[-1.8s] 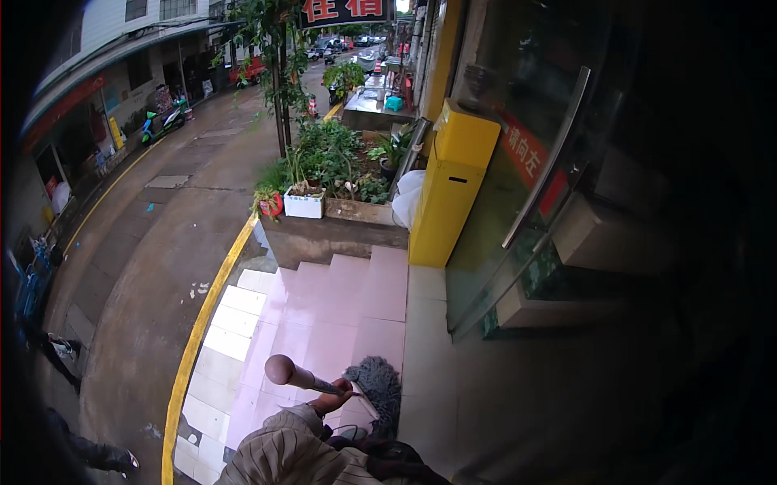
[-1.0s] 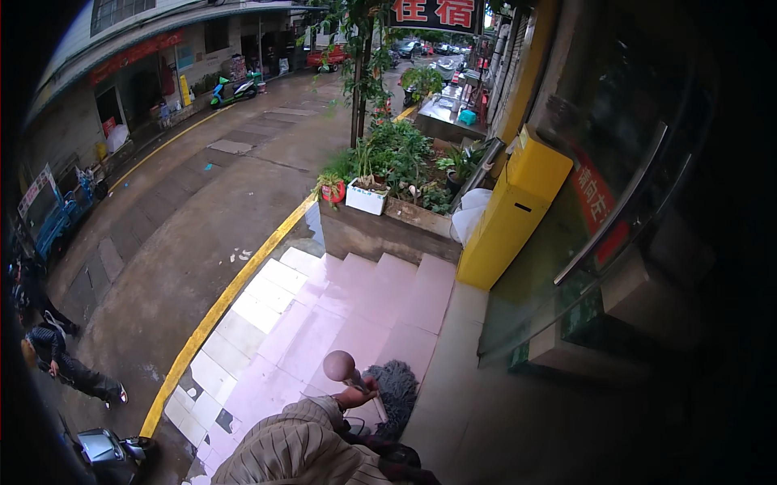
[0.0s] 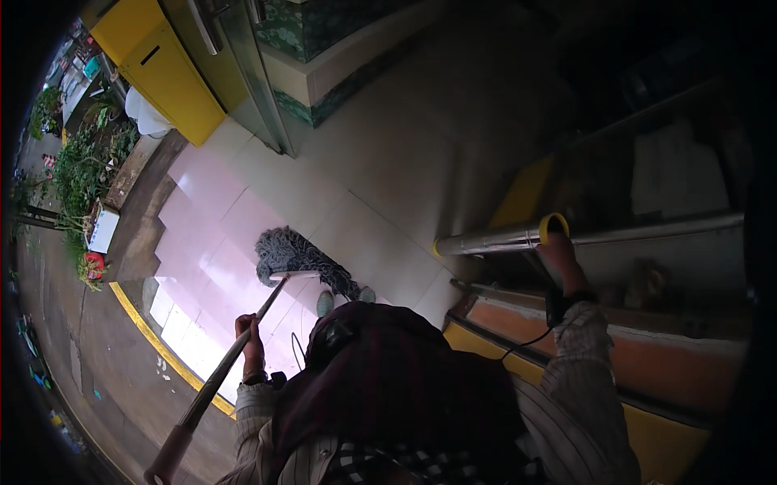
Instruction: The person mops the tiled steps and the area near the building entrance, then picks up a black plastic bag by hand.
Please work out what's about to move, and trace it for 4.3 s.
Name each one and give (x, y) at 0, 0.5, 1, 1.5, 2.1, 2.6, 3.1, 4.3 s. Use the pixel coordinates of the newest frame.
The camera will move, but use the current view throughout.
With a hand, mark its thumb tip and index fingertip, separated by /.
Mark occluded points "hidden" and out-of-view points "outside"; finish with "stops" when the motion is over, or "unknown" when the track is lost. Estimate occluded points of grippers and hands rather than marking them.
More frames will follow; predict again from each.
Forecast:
dark grey mop with pink grip: (255, 320) (255, 313) (253, 315) (256, 313) (295, 265) (282, 304) (301, 328) (382, 282)
metal post with yellow rim: (498, 240) (511, 260) (519, 272) stops
left hand: (256, 321)/(251, 318) (251, 318)/(247, 313) (251, 316)/(247, 313) (255, 318)/(249, 315) (301, 268)/(296, 257) (336, 277)/(340, 271) (341, 299)/(341, 292) (373, 248)/(374, 247)
right hand: (538, 246)/(544, 237) (552, 272)/(559, 260) (560, 281)/(567, 273) (570, 284)/(577, 277) (480, 280)/(483, 199) (473, 316)/(481, 221) (538, 435)/(540, 416) (405, 455)/(409, 450)

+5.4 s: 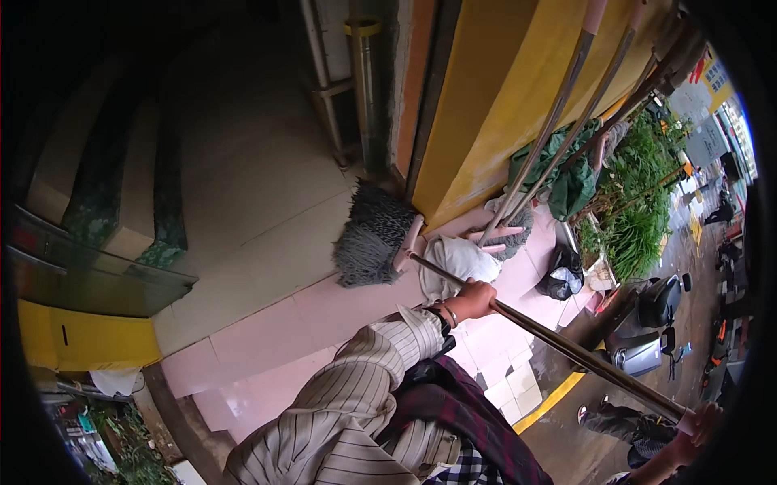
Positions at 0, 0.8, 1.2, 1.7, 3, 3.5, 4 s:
dark grey mop with pink grip: (474, 292) (268, 323) (161, 345) (141, 353) (385, 302) (357, 315) (224, 328)
left hand: (495, 311)/(486, 306) (323, 315)/(317, 314) (203, 324)/(203, 322) (172, 322)/(167, 321) (428, 294)/(419, 292) (397, 311)/(395, 311) (248, 327)/(248, 324)

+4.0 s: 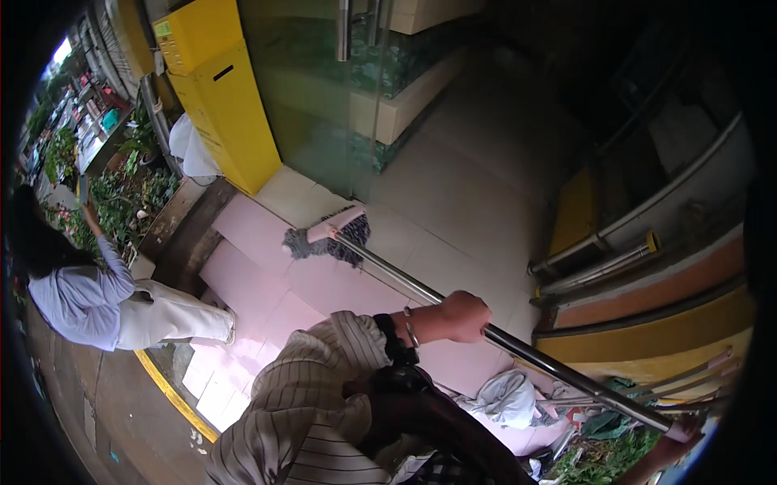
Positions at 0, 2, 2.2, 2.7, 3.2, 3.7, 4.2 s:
dark grey mop with pink grip: (452, 309) (529, 440) (550, 406) (523, 345) (533, 451) (498, 451) (538, 348)
left hand: (475, 332)/(472, 328) (525, 482)/(524, 476) (538, 451)/(541, 444) (488, 326)/(488, 322) (484, 439)/(487, 424) (485, 463)/(488, 451) (545, 356)/(539, 353)

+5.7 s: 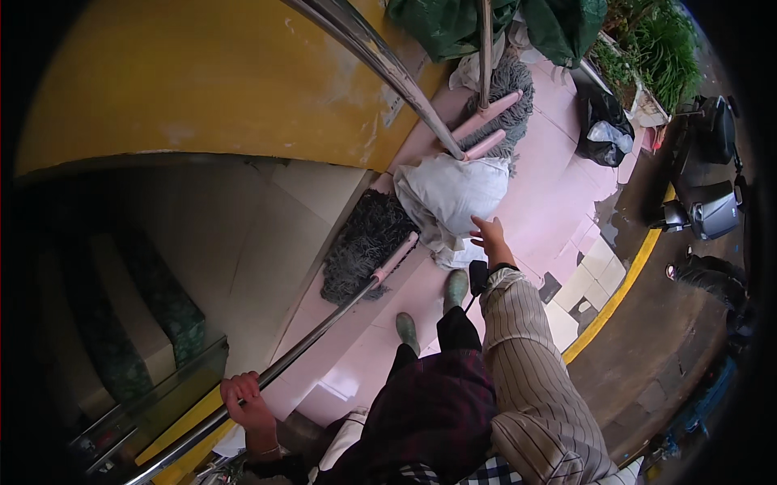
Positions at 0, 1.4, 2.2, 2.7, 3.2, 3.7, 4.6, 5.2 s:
dark grey mop with pink grip: (282, 364) (250, 372) (261, 391) (272, 373) (322, 325) (264, 306) (300, 314) (280, 301)
white cloth: (449, 200) (591, 371) (171, 144) (313, 197) stops
light grey mop with pink grip: (395, 73) (395, 73) (395, 73) (395, 73) (395, 73) (395, 73) (395, 73) (434, 75)
left hand: (232, 387)/(239, 396) (249, 358)/(252, 367) (263, 379)/(267, 385) (280, 360)/(283, 366) (337, 328)/(337, 321) (280, 295)/(280, 305) (252, 314)/(258, 312) (262, 293)/(268, 290)

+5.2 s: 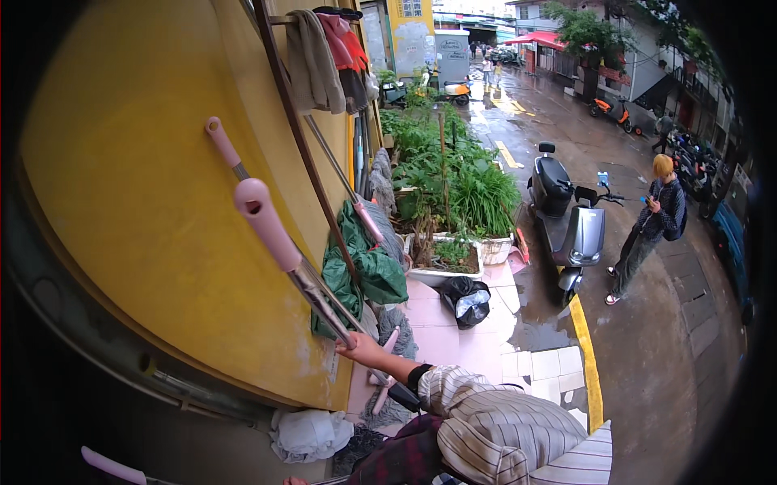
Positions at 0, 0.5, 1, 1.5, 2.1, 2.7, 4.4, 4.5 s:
dark grey mop with pink grip: (310, 481) (234, 457) outside outside outside outside outside outside
light grey mop with pink grip: (348, 343) (466, 340) (412, 295) (315, 276) (353, 287) (449, 254) (321, 258) (321, 257)
light grey mop with pink grip: (318, 281) (318, 281) (318, 281) (318, 281) (347, 295) (434, 254) (319, 260) (318, 259)
left hand: (296, 477)/(299, 477) (290, 455)/(291, 457) (295, 476)/(296, 480) outside outside outside outside outside
right hand: (338, 351)/(340, 344) (449, 319)/(449, 318) (424, 250)/(428, 254) (328, 280)/(328, 270) (362, 285)/(363, 282) (450, 232)/(452, 227) (312, 261)/(315, 240) (310, 263)/(315, 238)

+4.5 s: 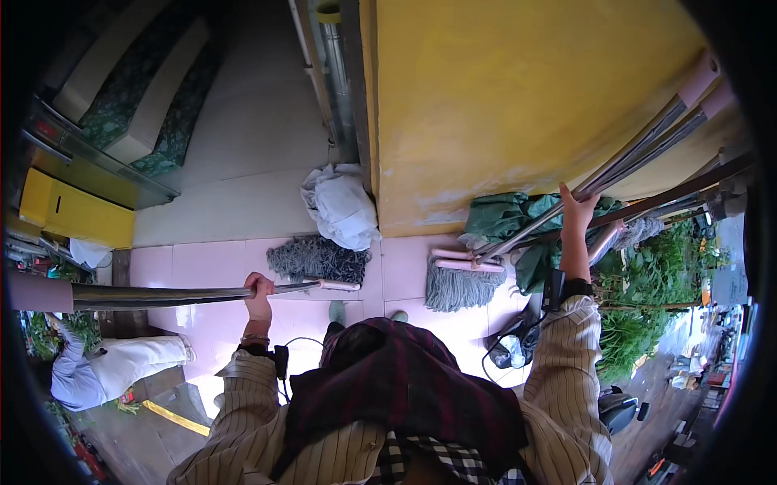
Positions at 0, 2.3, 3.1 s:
dark grey mop with pink grip: (257, 291) (266, 303) (405, 319)
light grey mop with pink grip: (575, 204) (495, 235) (495, 235)
light grey mop with pink grip: (571, 199) (492, 228) (492, 228)
left hand: (264, 277)/(264, 284) (339, 279)/(332, 278) (446, 317)/(437, 316)
right hand: (562, 185)/(590, 184) (163, 317)/(190, 204) (539, 470)/(550, 455)

